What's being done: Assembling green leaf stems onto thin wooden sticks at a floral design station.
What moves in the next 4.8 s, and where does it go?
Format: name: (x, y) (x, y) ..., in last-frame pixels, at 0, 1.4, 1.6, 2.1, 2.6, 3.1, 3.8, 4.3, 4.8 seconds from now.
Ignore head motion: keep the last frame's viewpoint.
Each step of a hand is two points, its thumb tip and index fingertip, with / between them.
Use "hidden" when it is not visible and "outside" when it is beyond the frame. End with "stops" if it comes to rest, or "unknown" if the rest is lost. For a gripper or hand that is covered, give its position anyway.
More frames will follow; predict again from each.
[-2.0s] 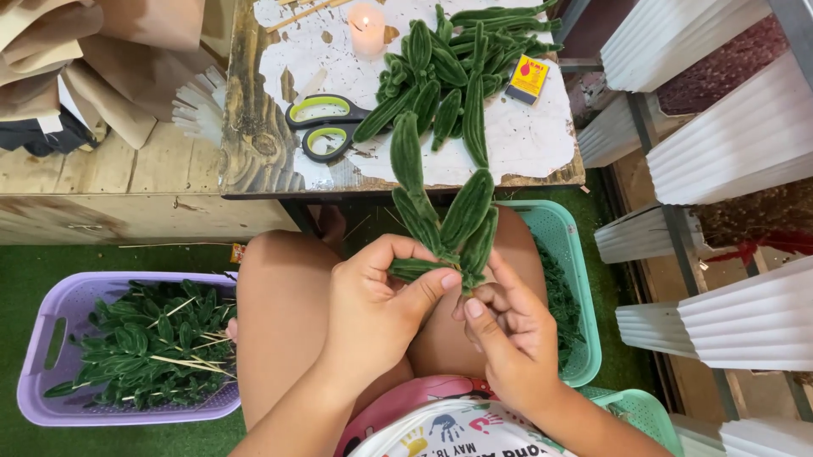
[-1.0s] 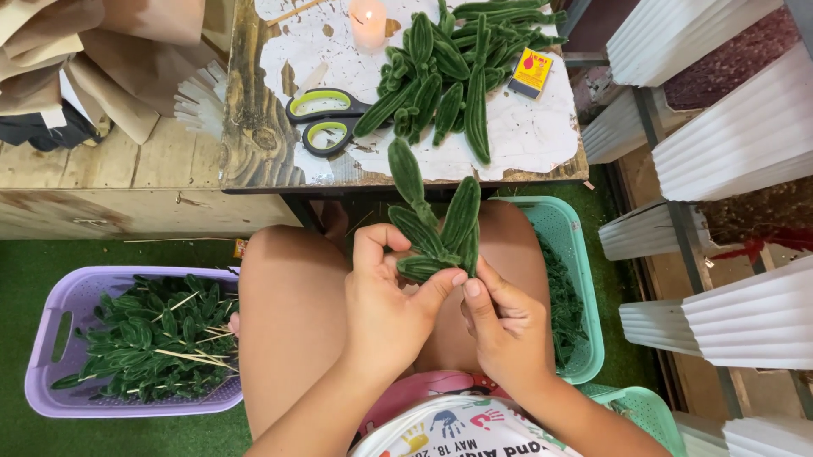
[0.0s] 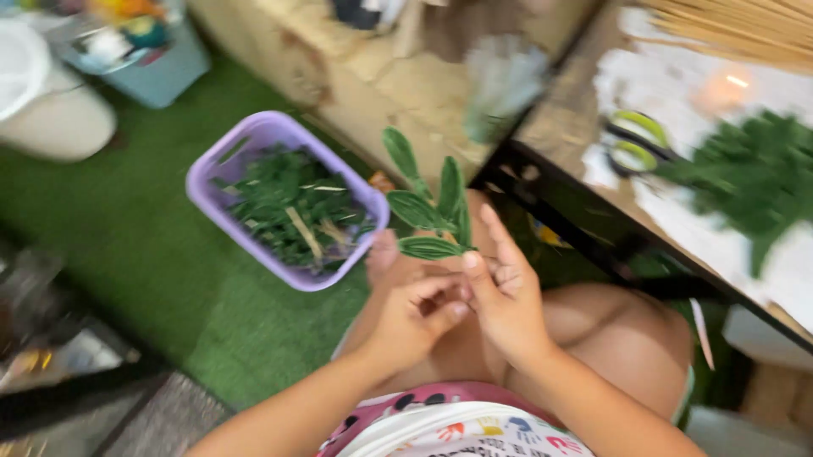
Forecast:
green leaf sprig on a stick: (429, 213) (255, 240) (279, 246) (277, 222) hidden hidden hidden hidden hidden
left hand: (474, 305)/(470, 281) (306, 301)/(311, 302) (312, 303)/(319, 306) (309, 265)/(302, 261) (416, 168)/(420, 165) (648, 163)/(663, 139) (748, 64)/(810, 42) unknown
right hand: (470, 258)/(487, 212) (549, 251)/(538, 257) (592, 266)/(580, 270) (620, 323)/(605, 330) (770, 314)/(739, 313) outside/(809, 238) (767, 180)/(750, 160) (714, 185)/(731, 180) (751, 156)/(784, 142)

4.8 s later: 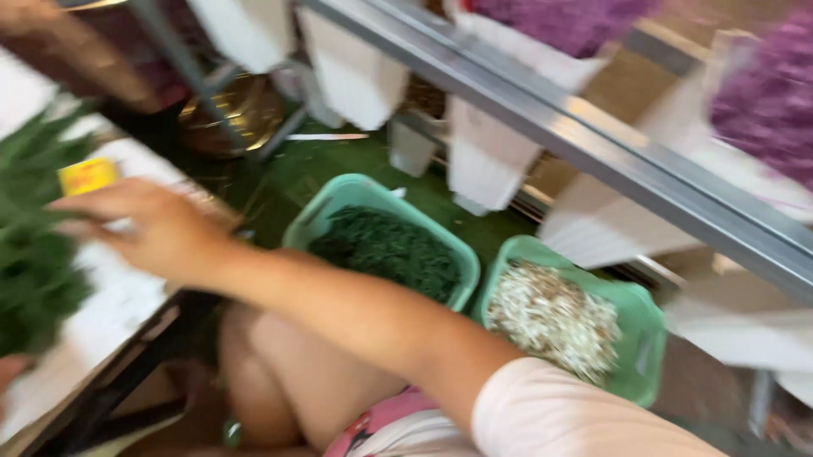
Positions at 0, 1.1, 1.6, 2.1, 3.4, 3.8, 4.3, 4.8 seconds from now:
long fuzzy green leaf: hidden (36, 351) (145, 243) (170, 230) (177, 280) (180, 281) (192, 270) (116, 172)
thin wooden stick: outside outside outside (60, 352) (218, 343) (214, 343) (207, 345) (207, 345)
left hand: (88, 311)/(64, 258) outside outside outside outside outside outside outside
right hand: (66, 236)/(48, 208) (112, 405)/(101, 402) (188, 315)/(162, 297) (175, 336)/(166, 325) (193, 321)/(182, 326) (199, 325)/(187, 327) (202, 322)/(195, 309) (116, 209)/(143, 168)

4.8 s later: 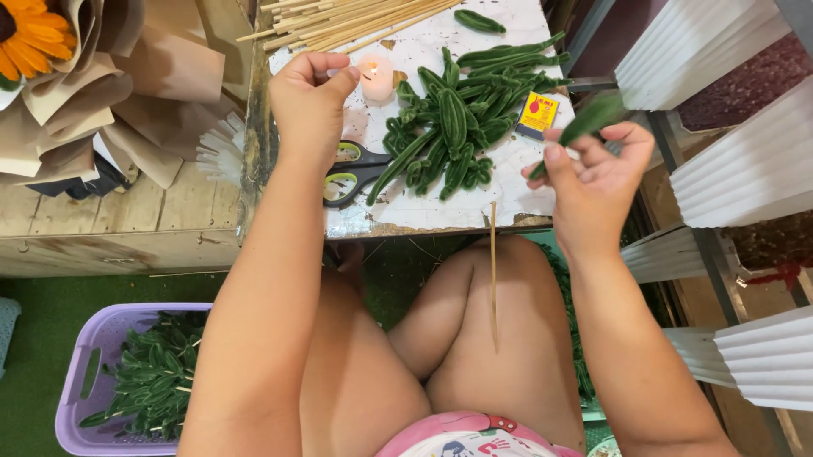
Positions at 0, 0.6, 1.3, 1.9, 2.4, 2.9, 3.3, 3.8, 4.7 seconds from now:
long fuzzy green leaf: (584, 124) (568, 126) (566, 125) (568, 124) (572, 120) (567, 123) (568, 123) (557, 118) (536, 118)
translucent glue stick: (354, 74) (355, 71) (352, 72) (354, 71) (355, 70) (354, 70) (355, 70) (365, 56) (517, 145)
left hand: (355, 69)/(348, 65) (355, 70)/(349, 67) (355, 71)/(348, 67) (356, 71)/(349, 68) (357, 71)/(349, 67) (356, 70)/(349, 67) (357, 70)/(350, 66) (356, 65)/(348, 54) (514, 140)/(516, 145)
right hand: (556, 146)/(606, 136) (546, 154)/(558, 126) (532, 159)/(557, 119) (532, 160)/(558, 117) (531, 163)/(562, 114) (527, 159)/(558, 118) (527, 161)/(559, 118) (516, 176)/(544, 116) (509, 192)/(523, 121)

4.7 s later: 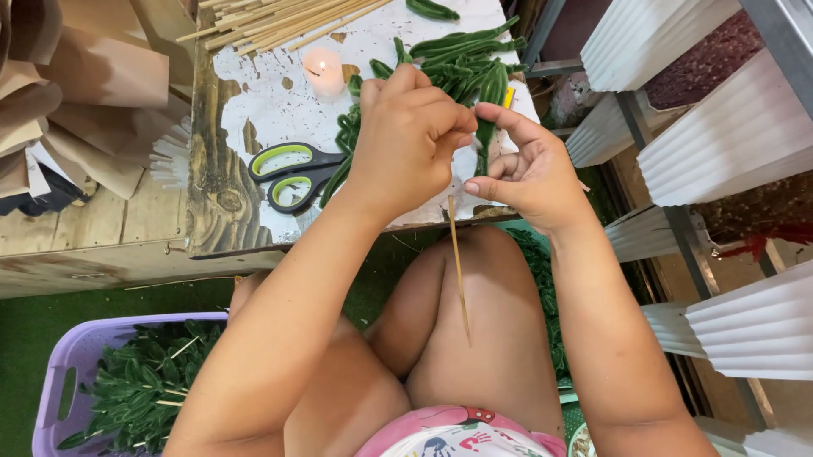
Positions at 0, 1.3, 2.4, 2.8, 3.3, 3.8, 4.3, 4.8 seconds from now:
long fuzzy green leaf: (489, 108) (486, 109) (491, 111) (492, 115) (495, 116) (512, 133) (503, 154) (483, 163)
thin wooden stick: (459, 270) (459, 270) (459, 270) (459, 270) (459, 270) (457, 256) (453, 281) (452, 295)
translucent glue stick: (469, 137) (464, 153) (357, 112) (318, 139) (274, 170) stops
left hand: (466, 132)/(468, 137) (454, 145)/(444, 159) (332, 120)/(362, 124) (262, 173)/(267, 148) (448, 284)/(410, 290) (453, 294)/(461, 275) (452, 305)/(465, 295) (458, 313)/(467, 311)
right hand: (467, 185)/(478, 111) (465, 189)/(474, 111) (476, 183)/(483, 107) (470, 192)/(490, 107) (472, 184)/(489, 105) (524, 225)/(502, 144) (492, 267)/(490, 173) (451, 268)/(459, 182)

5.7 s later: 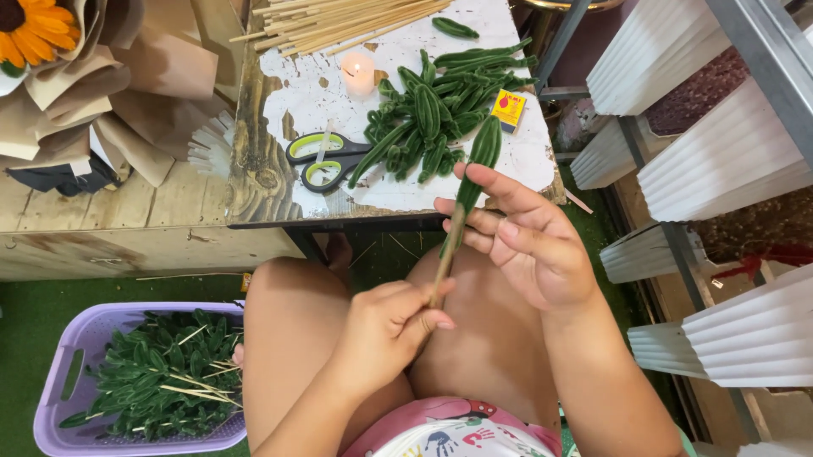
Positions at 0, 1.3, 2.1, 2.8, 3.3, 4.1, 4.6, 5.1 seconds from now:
long fuzzy green leaf: (479, 165) (462, 190) (415, 206) (427, 207) (529, 84) (505, 81) stops
thin wooden stick: (442, 270) (449, 238) (417, 265) (433, 253) (517, 135) (498, 132) stops
translucent glue stick: (323, 146) (323, 146) (323, 146) (323, 146) (329, 103) (336, 48) (343, 57) (345, 56)
left hand: (449, 316)/(455, 296) (449, 284)/(425, 305) (420, 259)/(418, 262) (433, 237)/(433, 238) (323, 142)/(317, 144) (332, 50)/(332, 45) stops
right hand: (506, 230)/(477, 173) (440, 267)/(451, 207) (433, 313)/(444, 221) (448, 292)/(429, 257) (511, 160)/(514, 120) (501, 159)/(504, 121) stops

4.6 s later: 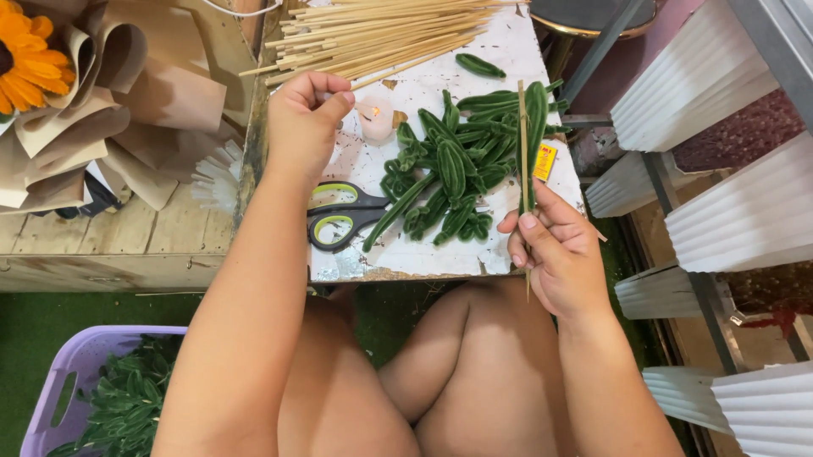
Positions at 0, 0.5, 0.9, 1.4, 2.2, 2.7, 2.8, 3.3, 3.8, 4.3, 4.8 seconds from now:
translucent glue stick: (358, 108) (360, 107) (360, 105) (359, 105) (359, 104) (358, 103) (358, 104) (358, 103) (491, 168) (520, 184) (515, 195)
left hand: (351, 95)/(349, 90) (351, 96)/(349, 90) (350, 94)/(348, 91) (350, 95)/(347, 92) (348, 92)/(345, 89) (348, 94)/(345, 89) (347, 94)/(346, 90) (346, 92)/(344, 90) (483, 175)/(486, 160) (508, 175)/(511, 174) (512, 218)/(510, 214)

